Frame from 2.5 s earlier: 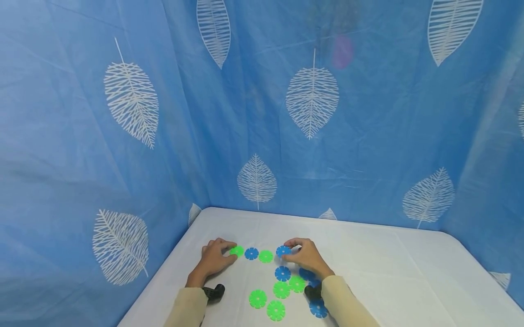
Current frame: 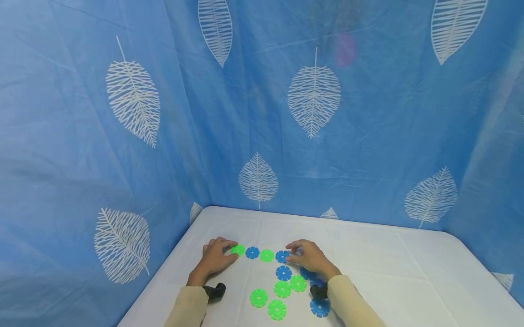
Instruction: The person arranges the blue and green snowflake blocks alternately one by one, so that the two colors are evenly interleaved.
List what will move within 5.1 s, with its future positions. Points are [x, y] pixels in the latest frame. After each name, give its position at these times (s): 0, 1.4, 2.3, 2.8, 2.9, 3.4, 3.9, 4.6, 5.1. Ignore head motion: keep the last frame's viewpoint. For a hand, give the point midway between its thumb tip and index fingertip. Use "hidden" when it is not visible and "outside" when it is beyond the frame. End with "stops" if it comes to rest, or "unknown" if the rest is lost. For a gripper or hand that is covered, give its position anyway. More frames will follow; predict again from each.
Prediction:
right hand: [288, 255] [304, 263] [300, 281] [299, 285] stops

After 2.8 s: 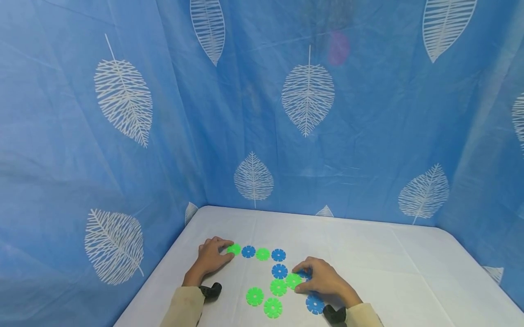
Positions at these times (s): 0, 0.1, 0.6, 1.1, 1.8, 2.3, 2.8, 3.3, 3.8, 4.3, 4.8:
green snowflake block: [294, 282] [294, 282] [294, 282] [293, 281] [294, 281] [294, 280] [294, 273] [296, 255] [296, 249] [297, 253] [295, 255]
right hand: [295, 283] [294, 283] [294, 285] [294, 284] [294, 284] [294, 284] [294, 275] [298, 259] [297, 251] [298, 255] [296, 258]

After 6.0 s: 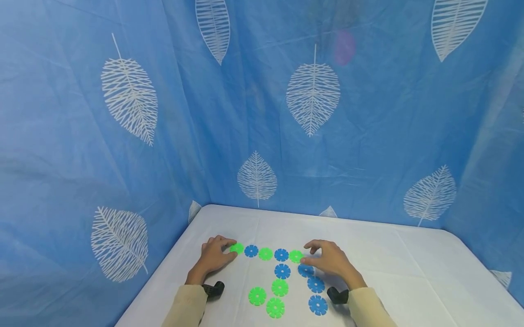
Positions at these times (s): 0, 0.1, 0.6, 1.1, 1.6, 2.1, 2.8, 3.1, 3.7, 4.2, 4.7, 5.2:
blue snowflake block: [305, 270] [305, 270] [305, 270] [305, 270] [306, 269] [305, 269] [304, 268] [304, 269] [302, 269] [304, 267] [305, 259] [311, 257]
right hand: [305, 256] [307, 255] [310, 258] [307, 268] [306, 271] [306, 272] [305, 271] [304, 272] [303, 270] [304, 267] [308, 259] [313, 258]

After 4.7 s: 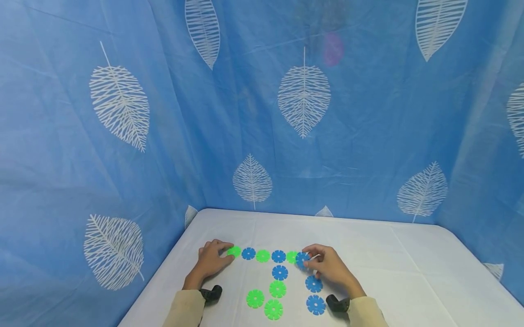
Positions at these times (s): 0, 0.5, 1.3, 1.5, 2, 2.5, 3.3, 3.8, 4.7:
right hand: [305, 260] [310, 259] [314, 259] [313, 259] [313, 259] [304, 255] [284, 272] [279, 283] [277, 292]

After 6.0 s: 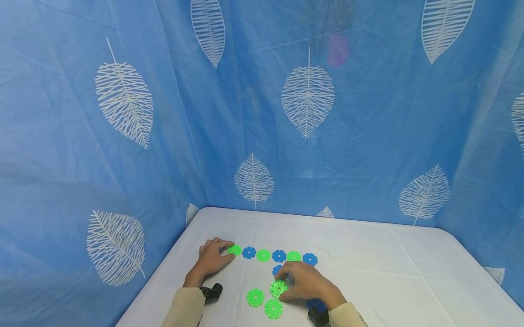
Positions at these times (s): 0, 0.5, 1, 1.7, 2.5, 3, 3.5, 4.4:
green snowflake block: [278, 289] [282, 276] [304, 252] [322, 253] [326, 259] stops
right hand: [279, 293] [282, 280] [305, 255] [324, 256] [328, 262] [328, 263] [329, 261] [317, 247]

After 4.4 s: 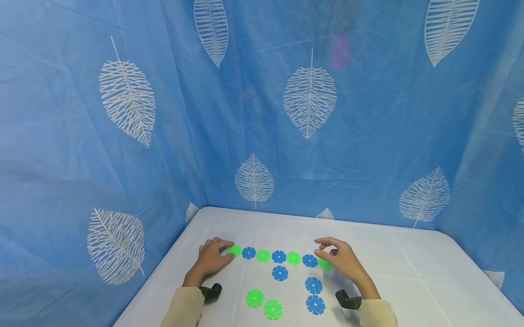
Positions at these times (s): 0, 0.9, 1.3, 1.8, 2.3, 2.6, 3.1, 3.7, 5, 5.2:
blue snowflake block: [280, 272] [280, 272] [280, 273] [281, 273] [280, 272] [280, 273] [279, 272] [280, 273] [301, 244] [312, 242]
right hand: [317, 248] [286, 266] [281, 273] [281, 274] [281, 274] [281, 275] [281, 274] [281, 275] [303, 248] [314, 245]

